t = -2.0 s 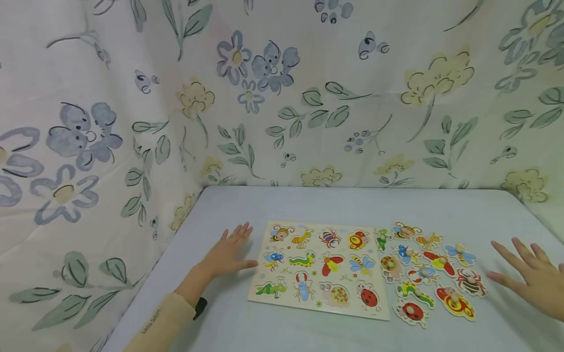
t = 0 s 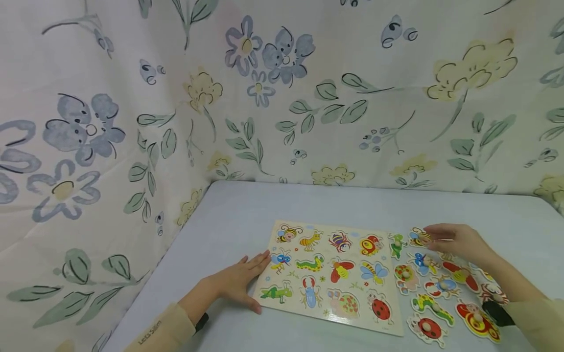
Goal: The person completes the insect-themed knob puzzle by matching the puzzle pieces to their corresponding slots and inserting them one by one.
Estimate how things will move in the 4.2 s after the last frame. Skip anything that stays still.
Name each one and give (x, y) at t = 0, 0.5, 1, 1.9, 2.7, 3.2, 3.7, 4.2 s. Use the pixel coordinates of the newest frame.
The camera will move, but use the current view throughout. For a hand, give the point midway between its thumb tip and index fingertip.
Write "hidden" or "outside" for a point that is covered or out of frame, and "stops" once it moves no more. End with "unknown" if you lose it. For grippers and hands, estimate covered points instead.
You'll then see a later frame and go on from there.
striped bee puzzle piece: (421, 237) (419, 236) (419, 237) (420, 236) (397, 231) (377, 233) (359, 231) (337, 234)
right hand: (428, 239) (422, 240) (421, 238) (421, 239) (399, 232) (378, 235) (358, 232) (335, 232)

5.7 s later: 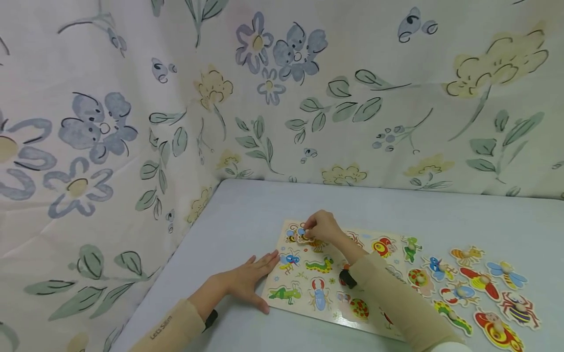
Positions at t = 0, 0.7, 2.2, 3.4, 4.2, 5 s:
striped bee puzzle piece: (307, 234) (297, 233) stops
right hand: (304, 234) (297, 232) (291, 236) (312, 228) (334, 234) (354, 235)

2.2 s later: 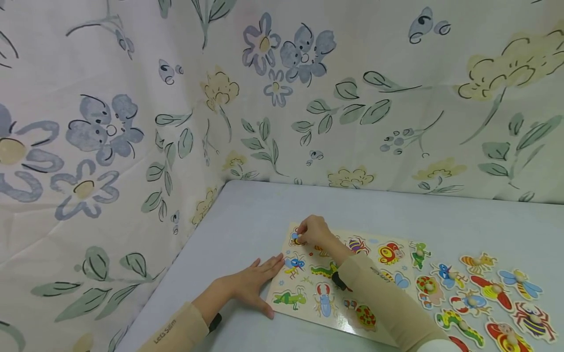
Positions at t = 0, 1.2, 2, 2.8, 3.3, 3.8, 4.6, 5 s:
right hand: (296, 239) (317, 231) (340, 238) (360, 240) (369, 239) (378, 243) (400, 253) (410, 250)

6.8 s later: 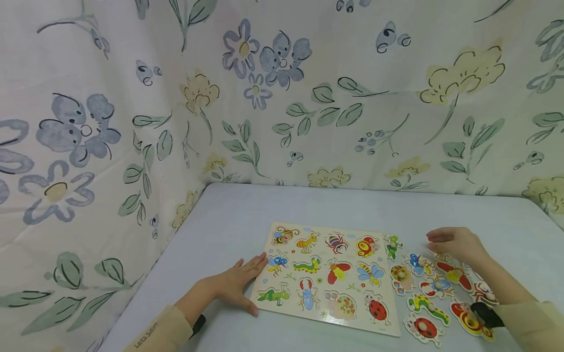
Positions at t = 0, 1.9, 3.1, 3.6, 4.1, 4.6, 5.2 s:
orange ant puzzle piece: hidden hidden (420, 243) (410, 243) (397, 242) (389, 243) (381, 243)

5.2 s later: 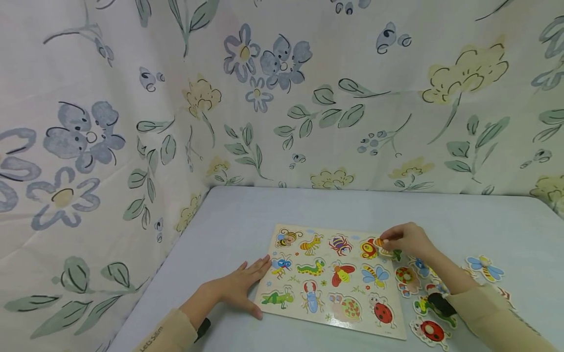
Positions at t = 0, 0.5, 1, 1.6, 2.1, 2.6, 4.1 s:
orange ant puzzle piece: (385, 244) (374, 244) (366, 247) (357, 247) (348, 246) (340, 246) (313, 241)
right hand: (384, 245) (372, 245) (365, 247) (354, 247) (346, 246) (337, 247) (310, 242)

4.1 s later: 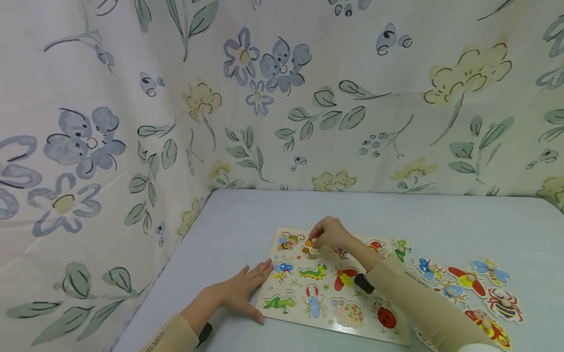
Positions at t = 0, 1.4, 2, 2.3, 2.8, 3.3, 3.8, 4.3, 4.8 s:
right hand: (311, 245) (307, 250) (307, 250) (308, 248) (316, 247) (336, 248) (345, 251) (359, 255) (379, 259)

